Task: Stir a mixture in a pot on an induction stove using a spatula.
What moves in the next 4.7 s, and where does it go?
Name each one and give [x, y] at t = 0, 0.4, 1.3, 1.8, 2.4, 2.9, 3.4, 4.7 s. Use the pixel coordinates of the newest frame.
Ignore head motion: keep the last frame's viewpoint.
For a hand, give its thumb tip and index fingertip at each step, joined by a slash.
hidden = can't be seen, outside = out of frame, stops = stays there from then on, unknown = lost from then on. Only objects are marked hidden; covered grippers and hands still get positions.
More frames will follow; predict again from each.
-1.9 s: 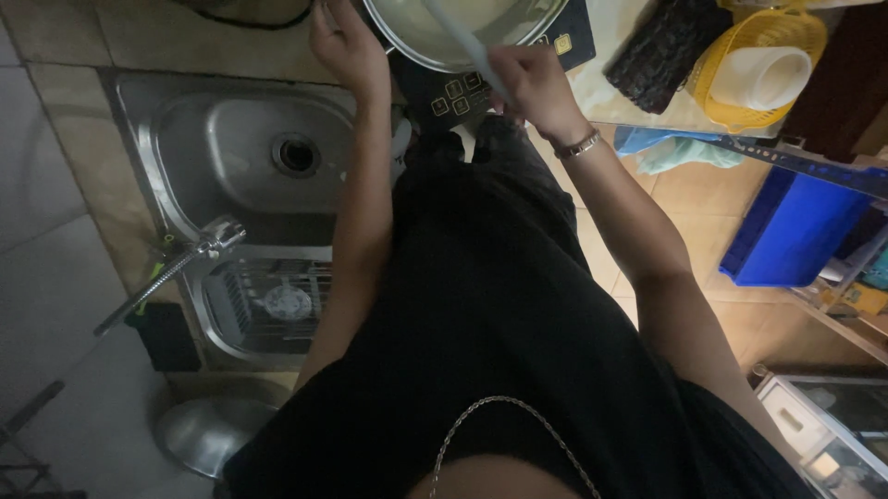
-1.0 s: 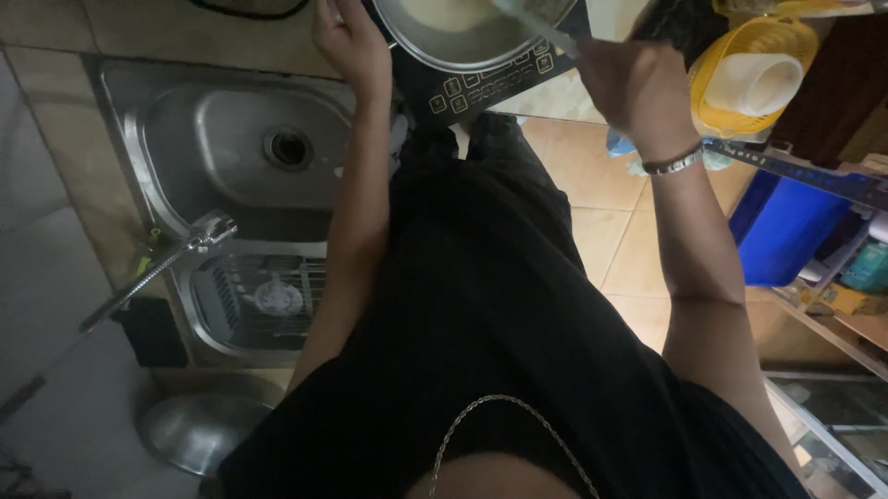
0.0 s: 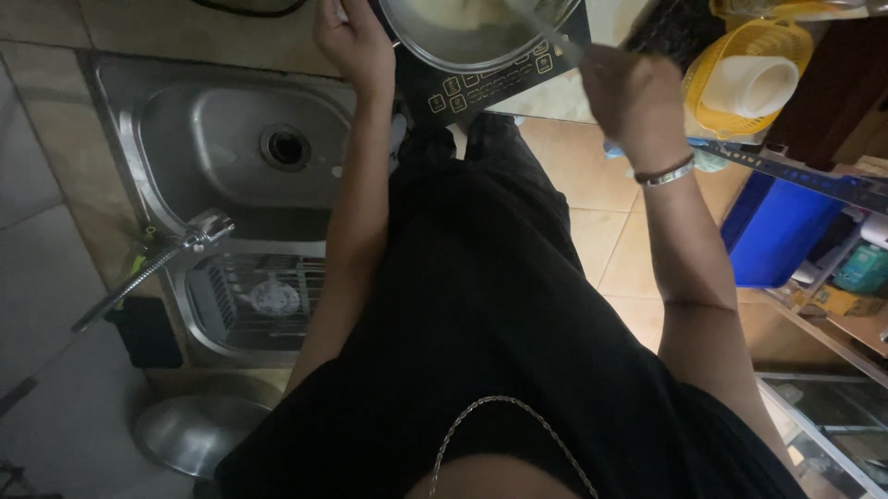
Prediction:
pale grey spatula: [536, 22] [604, 6] [461, 49] [556, 19] [596, 9] [482, 53] [471, 48] [527, 38]
left hand: outside/[361, 2] outside outside outside outside outside outside outside
right hand: [583, 64]/[585, 67] [618, 35]/[610, 24] [505, 95]/[500, 76] [589, 58]/[591, 66] [614, 39]/[610, 46] [521, 93]/[520, 81] [515, 90]/[509, 72] [558, 89]/[559, 85]

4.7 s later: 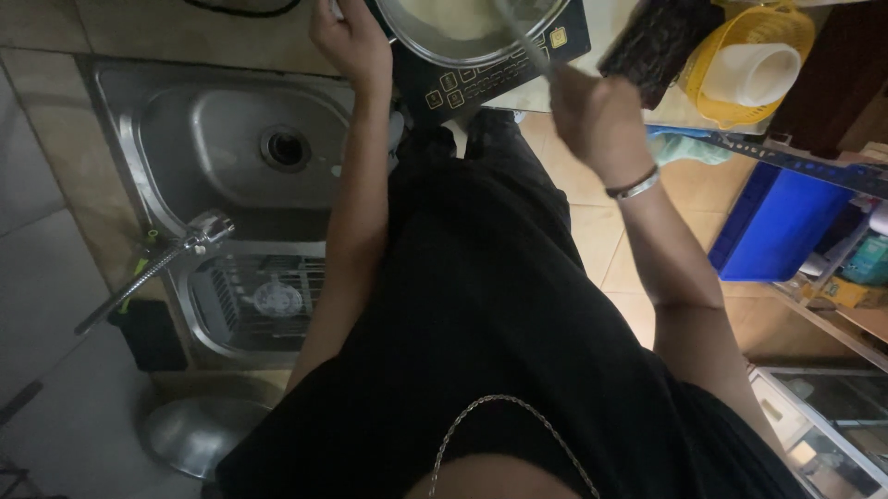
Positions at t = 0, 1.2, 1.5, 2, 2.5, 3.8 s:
pale grey spatula: [520, 33] outside outside outside [464, 44] outside
left hand: outside outside outside outside outside/[372, 9] outside
right hand: [553, 84]/[553, 80] [598, 40]/[595, 24] [628, 12]/outside [599, 48]/[596, 41] [505, 88]/[506, 70] [639, 6]/outside

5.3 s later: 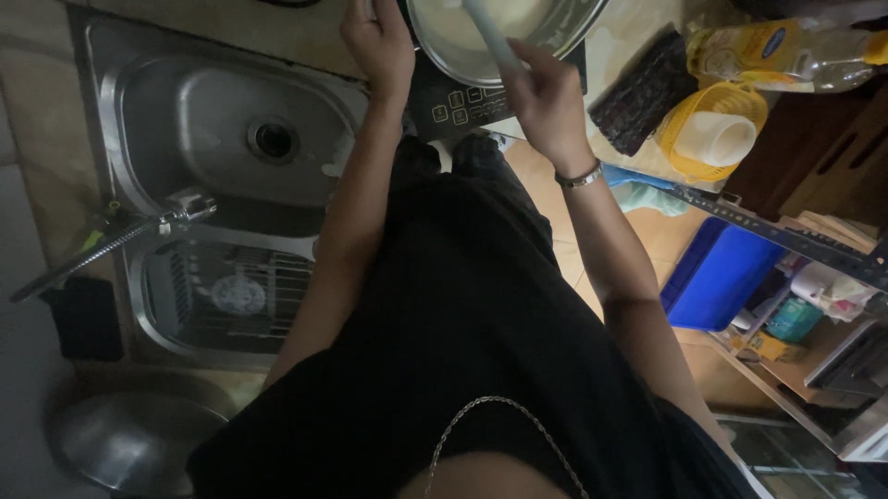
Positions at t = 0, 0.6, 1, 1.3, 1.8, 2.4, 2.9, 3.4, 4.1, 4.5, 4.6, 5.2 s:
pale grey spatula: [487, 30] [557, 42] [583, 40] [528, 78] [482, 39] [490, 60] [579, 39] [620, 25] [533, 81] [481, 57] [481, 51] [485, 64]
left hand: outside outside/[393, 21] [382, 4]/[395, 22] [382, 4]/[393, 27] [369, 2]/[384, 12] outside/[382, 6] [379, 2]/[388, 29] [378, 2]/[390, 20] [383, 5]/[390, 32] [372, 7]/[386, 29] [372, 8]/[387, 28] [368, 11]/[383, 15]
right hand: [507, 67]/[506, 45] [591, 100]/[588, 82] [600, 92]/[600, 70] [558, 121]/[559, 106] [502, 69]/[502, 59] [525, 92]/[523, 78] [615, 90]/[607, 72] [640, 60]/[628, 30] [564, 112]/[563, 104] [505, 92]/[496, 89] [502, 84]/[492, 82] [518, 101]/[517, 100]

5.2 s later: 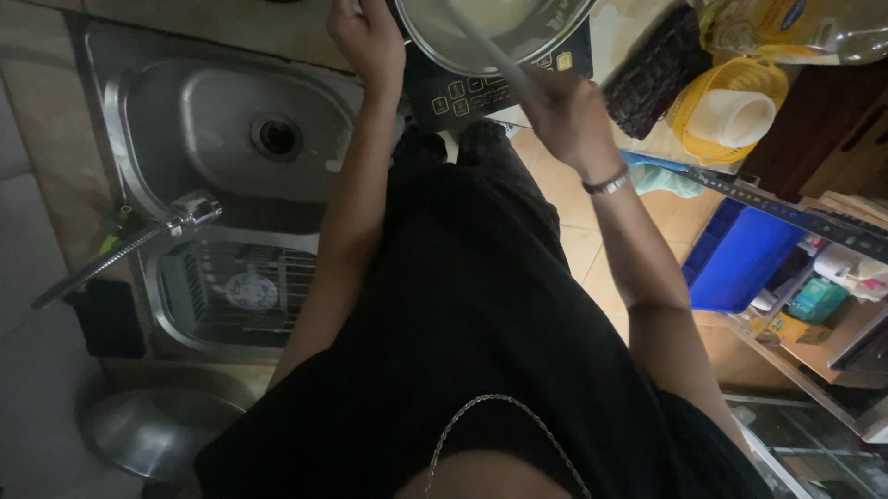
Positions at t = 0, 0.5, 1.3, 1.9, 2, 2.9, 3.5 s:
pale grey spatula: [486, 46] [589, 24] [609, 18] [496, 54] [488, 43] [557, 37] [552, 51]
left hand: outside outside/[380, 24] stops
right hand: [521, 84]/[520, 83] [615, 73]/[611, 47] [639, 62]/[627, 35] [534, 88]/[529, 86] [519, 79]/[513, 80] [595, 81]/[596, 74] [587, 94]/[587, 96]

